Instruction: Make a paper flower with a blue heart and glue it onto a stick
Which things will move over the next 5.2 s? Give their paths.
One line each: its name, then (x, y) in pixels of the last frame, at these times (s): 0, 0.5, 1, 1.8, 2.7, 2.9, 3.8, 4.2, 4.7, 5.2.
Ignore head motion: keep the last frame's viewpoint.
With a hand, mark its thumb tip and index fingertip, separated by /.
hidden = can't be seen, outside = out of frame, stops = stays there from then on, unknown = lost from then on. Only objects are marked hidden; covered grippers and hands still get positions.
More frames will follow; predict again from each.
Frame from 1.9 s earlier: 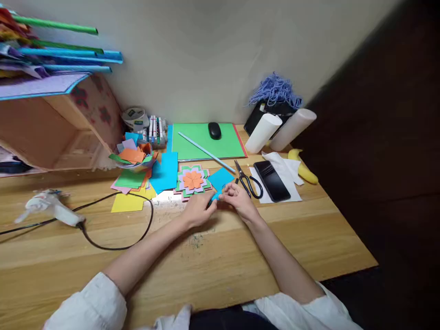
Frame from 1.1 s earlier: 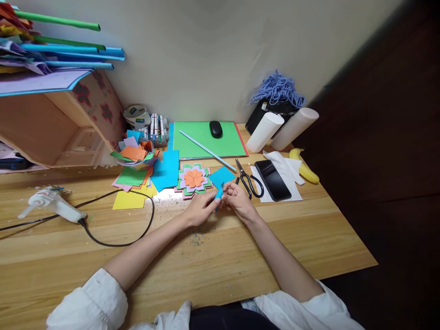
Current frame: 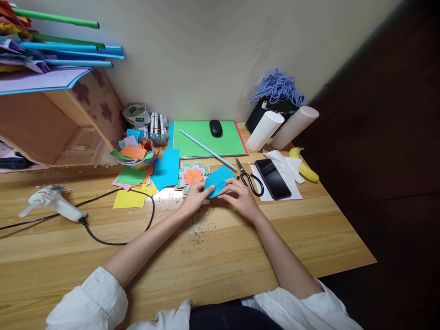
left hand: (216, 186)/(214, 194) (219, 187)/(221, 191) (219, 189)/(218, 194) (218, 187)/(219, 193) (216, 187)/(218, 190) (215, 187)/(216, 189) (211, 188)/(210, 187) (216, 193)/(212, 196) (207, 190)/(205, 192) (218, 190)/(212, 197)
right hand: (221, 195)/(219, 195) (224, 187)/(229, 189) (222, 187)/(228, 190) (223, 187)/(227, 182) (215, 194)/(216, 192) (219, 189)/(219, 195) (223, 188)/(221, 188) (218, 190)/(223, 191) (222, 187)/(228, 188) (218, 192)/(219, 191)

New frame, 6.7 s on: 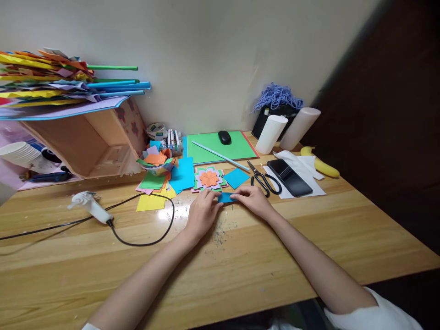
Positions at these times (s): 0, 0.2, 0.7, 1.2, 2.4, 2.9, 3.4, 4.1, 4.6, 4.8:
small blue paper square: (225, 198) (224, 198) (226, 203) (233, 213) (233, 208) stops
left hand: (220, 203)/(221, 197) (222, 205)/(220, 194) (227, 210)/(224, 211) (232, 220)/(235, 216) (229, 213)/(224, 217) (229, 212)/(224, 216) (228, 211)/(224, 216) (233, 222)/(238, 214) stops
right hand: (231, 196)/(233, 199) (230, 197)/(230, 199) (231, 206)/(223, 196) (240, 213)/(231, 210) (238, 207)/(240, 208) (236, 205)/(243, 208) (235, 204)/(243, 208) (237, 204)/(242, 205) (241, 211)/(242, 205) (240, 212)/(241, 205)

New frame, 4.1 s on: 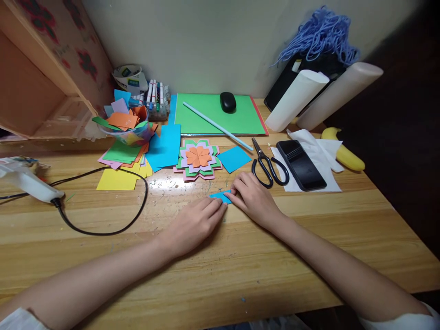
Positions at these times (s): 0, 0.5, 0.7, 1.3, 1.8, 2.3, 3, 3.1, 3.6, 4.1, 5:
left hand: (218, 217)/(227, 207) (217, 217)/(226, 205) (218, 218)/(226, 205) (217, 219)/(223, 210) (217, 222)/(218, 216) (222, 224)/(218, 214) (221, 212)/(214, 204) (221, 210)/(214, 193) (211, 205)/(215, 204) (219, 213)/(217, 208) (215, 202)/(208, 205)
right hand: (227, 193)/(234, 195) (231, 204)/(233, 196) (230, 205)/(232, 196) (233, 210)/(227, 209) (237, 207)/(236, 211) (234, 214)/(224, 211) (233, 201)/(231, 192) (230, 206)/(226, 190) (235, 206)/(229, 207) (235, 209)/(228, 207) (230, 199)/(237, 200)

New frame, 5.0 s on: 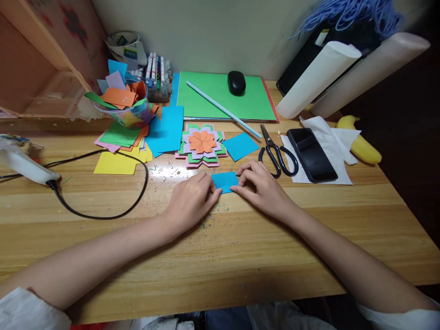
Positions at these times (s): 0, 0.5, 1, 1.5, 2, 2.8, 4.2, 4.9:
small blue paper square: (225, 182) (226, 181) (226, 181) (227, 182) (230, 190) stops
left hand: (218, 190)/(211, 193) (218, 190)/(214, 188) (217, 190)/(217, 188) (221, 195)/(223, 191) (222, 191)/(223, 189) (221, 202)/(231, 190) (231, 214)/(233, 194) (222, 192)/(221, 188)
right hand: (234, 187)/(241, 188) (238, 184)/(239, 184) (237, 196)/(227, 198) (247, 191)/(240, 195) (242, 184)/(239, 183) (240, 192)/(231, 191) (244, 194)/(233, 194) (240, 192)/(234, 189)

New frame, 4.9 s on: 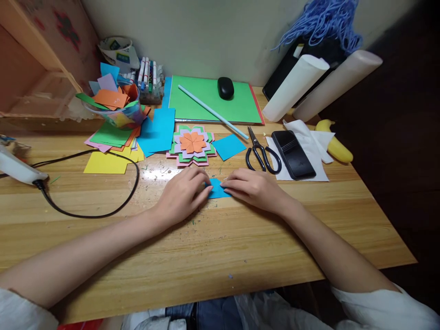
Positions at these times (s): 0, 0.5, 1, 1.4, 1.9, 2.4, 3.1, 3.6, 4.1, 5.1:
left hand: (211, 189)/(210, 186) (211, 181)/(207, 176) (212, 183)/(210, 180) (210, 182)/(210, 176) (208, 182)/(208, 179) (209, 184)/(211, 183) (211, 191)/(216, 186) (211, 195)/(215, 190) (211, 197)/(213, 194) (214, 189)/(207, 187)
right hand: (228, 189)/(222, 187) (223, 194)/(218, 192) (224, 194)/(218, 194) (225, 194)/(217, 194) (223, 192)/(217, 193) (223, 191)/(217, 191) (223, 191)/(216, 190) (222, 188)/(213, 182) (222, 188)/(212, 184) (220, 187)/(217, 180)

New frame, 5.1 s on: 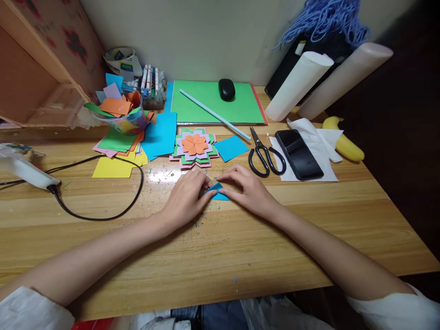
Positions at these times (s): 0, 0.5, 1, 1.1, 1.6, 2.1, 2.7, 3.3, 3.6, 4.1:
right hand: (222, 190)/(219, 182) (226, 198)/(223, 200) (222, 190)/(225, 192) (222, 190)/(226, 191) (224, 188)/(225, 189) (222, 188)/(224, 190) (222, 191)/(225, 192) (221, 186)/(223, 187) stops

